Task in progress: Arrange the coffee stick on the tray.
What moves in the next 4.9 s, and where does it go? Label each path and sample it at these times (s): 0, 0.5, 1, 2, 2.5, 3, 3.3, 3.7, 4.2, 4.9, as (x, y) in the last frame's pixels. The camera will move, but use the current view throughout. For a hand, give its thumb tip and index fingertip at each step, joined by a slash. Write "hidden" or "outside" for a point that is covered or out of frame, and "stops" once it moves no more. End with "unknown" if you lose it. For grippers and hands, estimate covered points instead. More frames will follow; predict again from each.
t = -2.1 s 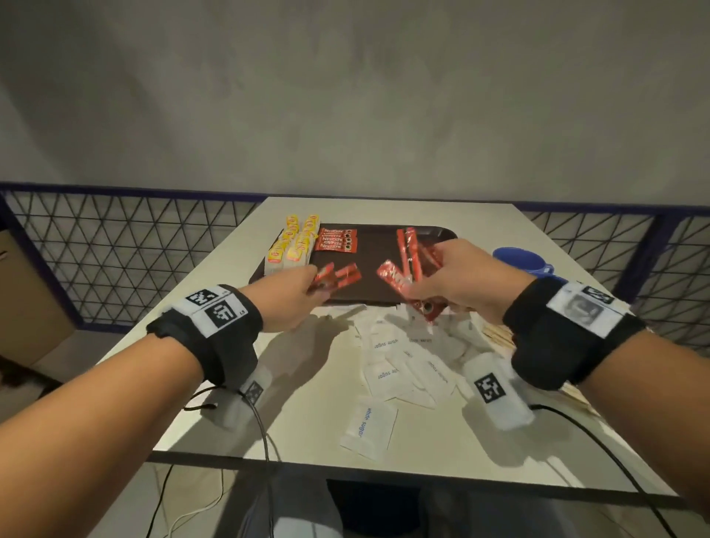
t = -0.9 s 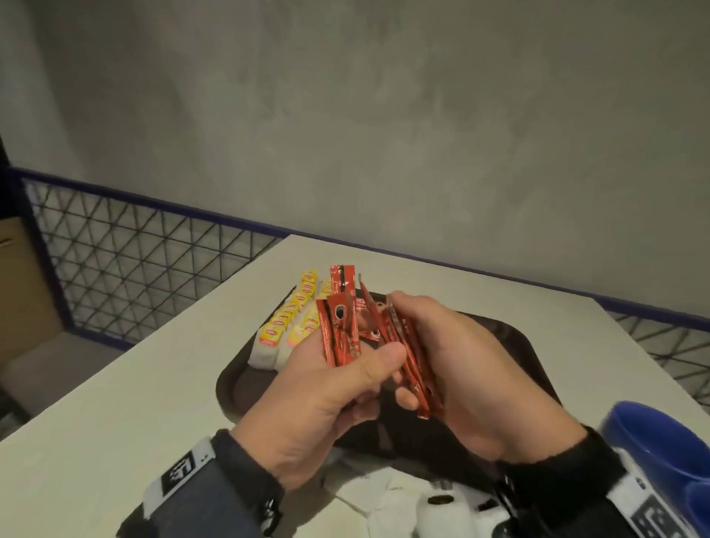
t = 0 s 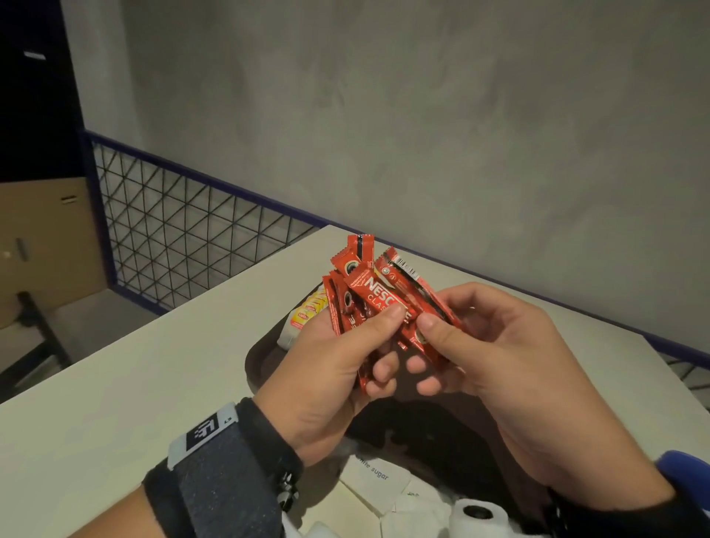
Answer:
bunch of red coffee sticks: (361, 302) (356, 307) (355, 307) (276, 278) (293, 283) (299, 278) (311, 282) (335, 289) (332, 289) (289, 284)
red Nescafe coffee stick: hidden (423, 296) (420, 311) (383, 329) stops
red Nescafe coffee stick: hidden hidden hidden hidden (307, 273) (312, 272) (323, 273) (354, 285) (408, 297) (398, 336)
left hand: (399, 312)/(410, 322) (371, 305)/(392, 313) (388, 306)/(392, 323) (311, 263)/(312, 276) (328, 268)/(336, 281) (332, 269)/(334, 282) (345, 277)/(346, 287) (372, 295)/(377, 303) (365, 287)/(372, 296) (312, 253)/(329, 280)
right hand: (420, 322)/(418, 313) (442, 306)/(429, 287) (425, 320)/(416, 299) (421, 345)/(419, 343) (419, 348)/(417, 346) (413, 342)/(414, 338) (419, 291)/(433, 299) (387, 325)/(390, 339) (448, 319)/(448, 321) (429, 354)/(424, 357)

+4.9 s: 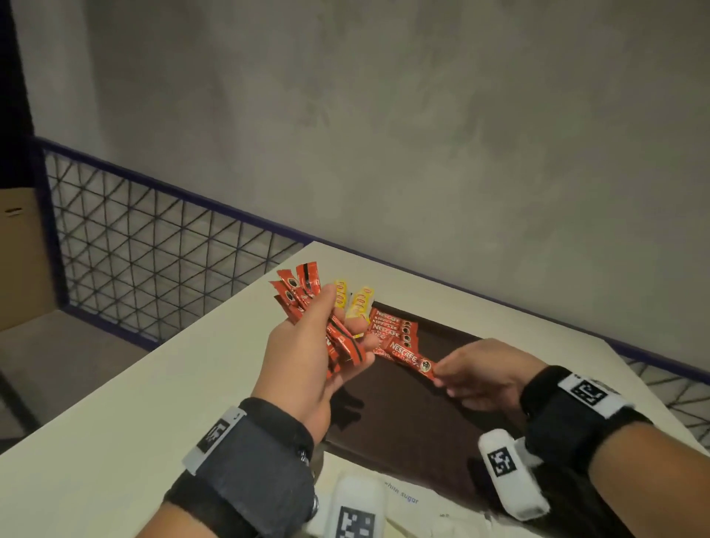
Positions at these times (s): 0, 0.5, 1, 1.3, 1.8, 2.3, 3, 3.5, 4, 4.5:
bunch of red coffee sticks: (313, 313) (317, 311) (329, 326) (321, 319) (356, 325) (380, 333) (371, 333) (343, 318) (275, 289) (293, 297)
red Nescafe coffee stick: (408, 356) (392, 362) (392, 364) (393, 363) (385, 366) stops
red Nescafe coffee stick: hidden hidden hidden hidden hidden (429, 371) (426, 337) (432, 337) (417, 379) (391, 363)
left hand: (335, 281)/(352, 307) (339, 279)/(354, 306) (358, 289)/(366, 312) (347, 301)/(358, 314) (372, 324)/(388, 316) (428, 364)/(422, 356) (435, 365)/(421, 372) (403, 336)/(385, 348) (310, 273)/(305, 299) (312, 283)/(319, 301)
right hand: (436, 372)/(431, 375) (415, 366)/(419, 375) (413, 362)/(417, 370) (417, 358)/(417, 368) (432, 333)/(430, 346) (468, 354)/(455, 351) (431, 381)/(431, 387) (471, 366)/(461, 375) (446, 398)/(448, 401) (416, 382)/(420, 386)

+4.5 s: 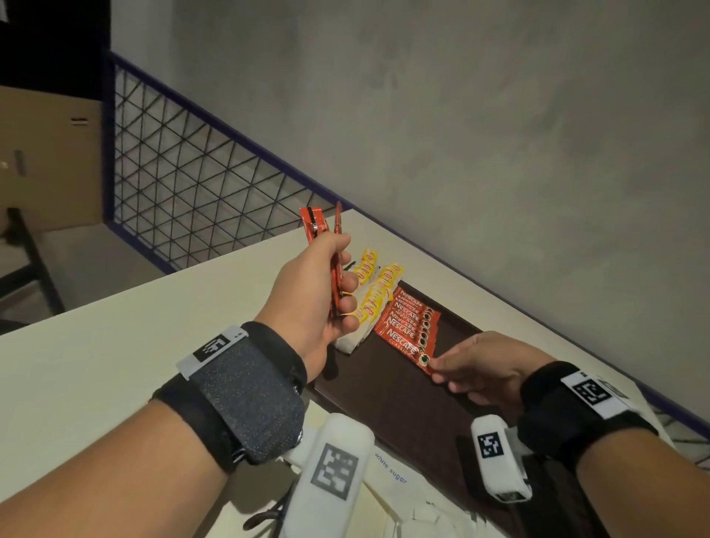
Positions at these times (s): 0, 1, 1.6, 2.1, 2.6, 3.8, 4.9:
bunch of red coffee sticks: (326, 246) (338, 252) (336, 248) (338, 250) (341, 252) (438, 351) (326, 281)
red Nescafe coffee stick: (406, 343) (397, 351) (394, 347) (390, 342) (395, 341) hidden (395, 347)
red Nescafe coffee stick: hidden hidden hidden hidden hidden (479, 379) (411, 364)
left hand: (349, 237)/(351, 257) (359, 243)/(364, 266) (355, 241)/(361, 263) (358, 241)/(363, 265) (360, 244)/(365, 269) (477, 386)/(466, 377) (344, 259)/(342, 273)
right hand: (427, 367)/(430, 372) (420, 357)/(428, 369) (391, 345)/(397, 335) (392, 349)/(401, 341) (393, 348)/(406, 341) (504, 385)/(500, 383) (452, 386)/(450, 388)

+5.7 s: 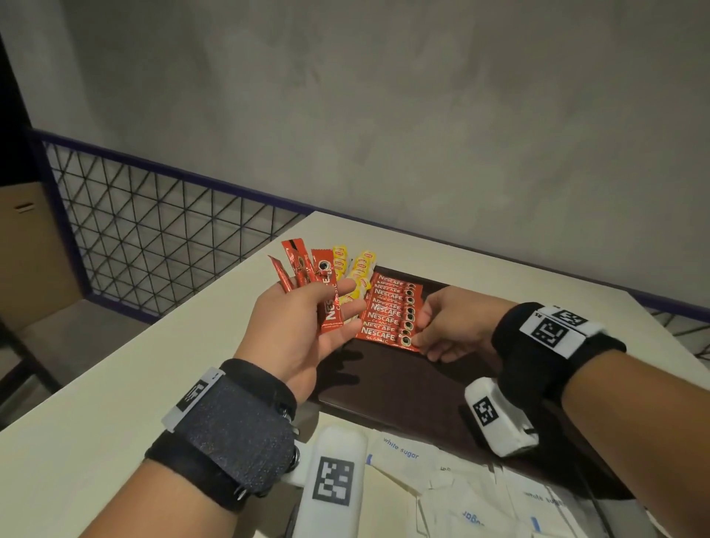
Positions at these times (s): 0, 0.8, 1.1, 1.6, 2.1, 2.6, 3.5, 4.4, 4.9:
bunch of red coffee sticks: (313, 281) (402, 311) (379, 294) (359, 282) (269, 256) (275, 265) (298, 272) (318, 279) (317, 276)
red Nescafe coffee stick: hidden (450, 355) (448, 334) (440, 326) (425, 318) (383, 348) stops
left hand: (334, 283)/(339, 272) (441, 330)/(431, 336) (422, 303)/(416, 312) (404, 296)/(396, 306) (310, 253)/(313, 271) (286, 269)/(295, 274) (311, 269)/(322, 277) (331, 274)/(340, 283) (331, 274)/(338, 283)
right hand: (414, 342)/(419, 329) (479, 348)/(470, 351) (498, 339)/(480, 333) (490, 346)/(477, 340) (465, 340)/(454, 338) (419, 355)/(413, 353) (424, 349)/(420, 350) (438, 346)/(438, 336) (420, 336)/(418, 327)

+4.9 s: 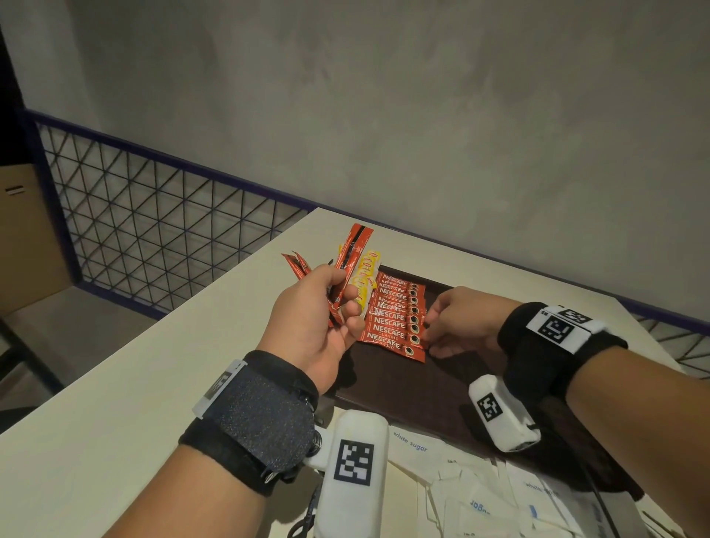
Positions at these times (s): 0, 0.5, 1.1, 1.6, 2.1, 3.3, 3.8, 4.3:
bunch of red coffee sticks: (334, 275) (336, 273) (335, 272) (359, 275) (423, 302) (385, 285) (310, 245) (305, 261)
red Nescafe coffee stick: hidden hidden hidden (437, 290) (474, 329) (444, 329) (432, 302) (393, 352)
left hand: (347, 273)/(355, 283) (347, 273)/(355, 280) (347, 272)/(355, 277) (417, 297)/(410, 305) (470, 327)/(461, 350) (438, 293)/(431, 315) (343, 226)/(361, 253) (310, 249)/(331, 253)
right hand: (426, 335)/(424, 327) (413, 350)/(429, 348) (406, 358)/(422, 350) (479, 282)/(462, 285) (575, 352)/(550, 330) (517, 361)/(516, 378) (463, 350)/(464, 364) (425, 361)/(431, 369)

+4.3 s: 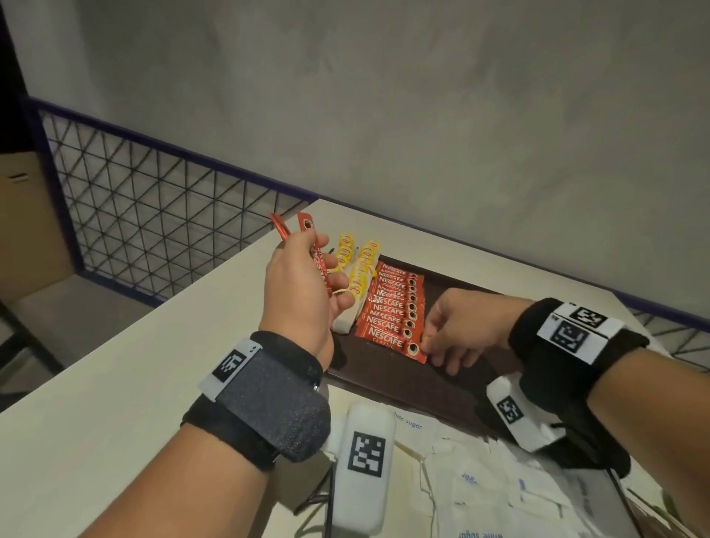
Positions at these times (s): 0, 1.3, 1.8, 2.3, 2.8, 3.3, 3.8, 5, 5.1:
bunch of red coffee sticks: (306, 244) (422, 293) hidden hidden hidden hidden hidden hidden hidden
red Nescafe coffee stick: hidden (450, 327) (490, 309) (444, 314) (379, 347) (380, 337) stops
red Nescafe coffee stick: hidden hidden (388, 275) (369, 261) (300, 244) (316, 250) (319, 253) (370, 265) (384, 270)
left hand: (311, 232)/(332, 237) (447, 334)/(464, 344) (449, 294)/(445, 298) (430, 284)/(420, 292) (284, 195)/(352, 244) (294, 208)/(371, 252) (303, 213)/(365, 258) (346, 277)/(374, 259) (357, 279)/(378, 259)
right hand: (422, 345)/(427, 353) (479, 319)/(468, 325) (501, 322)/(513, 337) (461, 333)/(480, 359) (405, 355)/(418, 358) (394, 349)/(415, 352) (388, 343)/(409, 333) (379, 301)/(388, 311) (398, 266)/(393, 276)

